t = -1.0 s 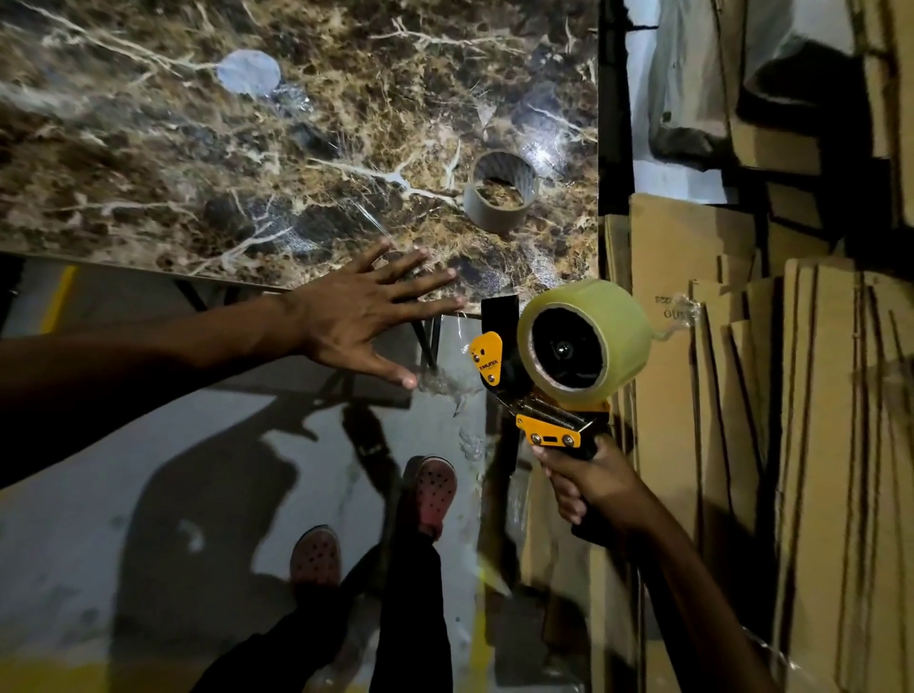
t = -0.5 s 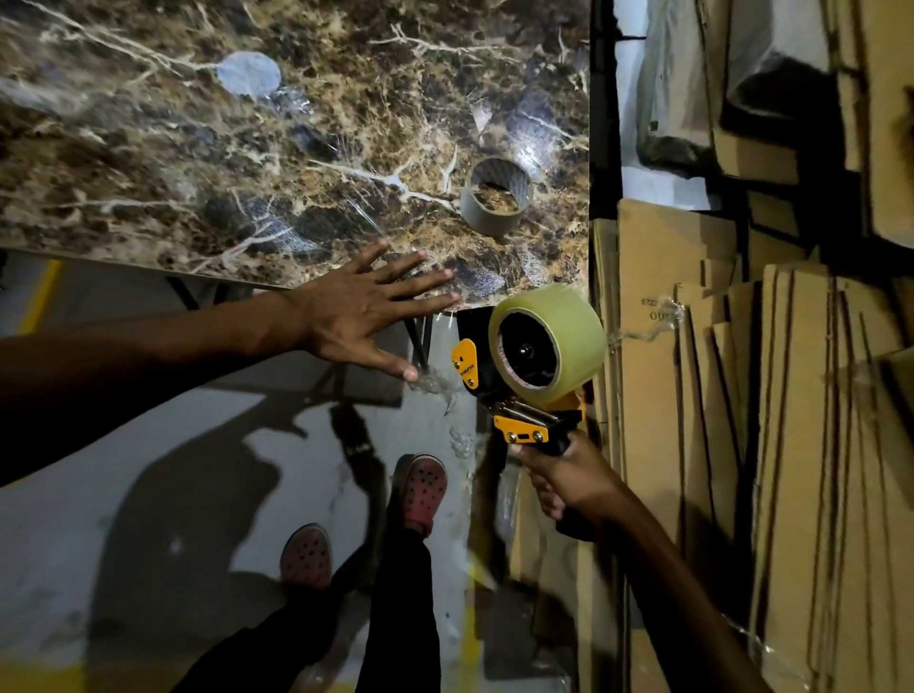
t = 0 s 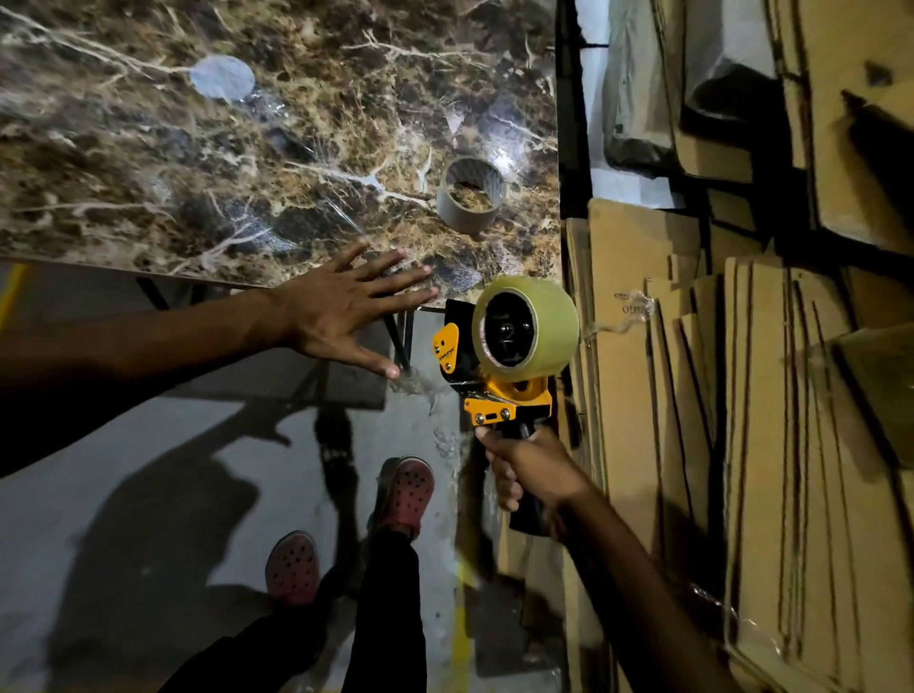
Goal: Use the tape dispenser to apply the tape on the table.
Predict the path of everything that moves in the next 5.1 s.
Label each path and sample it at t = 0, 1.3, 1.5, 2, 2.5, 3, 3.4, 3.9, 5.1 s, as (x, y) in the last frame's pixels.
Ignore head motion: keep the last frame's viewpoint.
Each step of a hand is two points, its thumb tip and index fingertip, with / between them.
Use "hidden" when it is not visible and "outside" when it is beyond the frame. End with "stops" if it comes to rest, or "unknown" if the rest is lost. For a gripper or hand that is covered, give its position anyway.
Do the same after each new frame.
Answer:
yellow and black tape dispenser with clear tape roll: (507, 369) (491, 395) (486, 390) (492, 389) (494, 451) (486, 409) (494, 380) (506, 384) (362, 173)
left hand: (396, 369)/(437, 285) (392, 371)/(436, 285) (391, 371)/(435, 284) (392, 373)/(436, 285) (392, 375)/(435, 284) (391, 382)/(436, 283) (379, 365)/(402, 259) (360, 353)/(390, 255) (280, 269)/(261, 167)
right hand: (476, 432)/(497, 460) (470, 455)/(486, 480) (473, 449)/(479, 455) (475, 449)/(494, 470) (472, 504)/(472, 532) (441, 453)/(456, 484) (463, 424)/(459, 465) (468, 429)/(476, 480) (344, 219)/(340, 252)

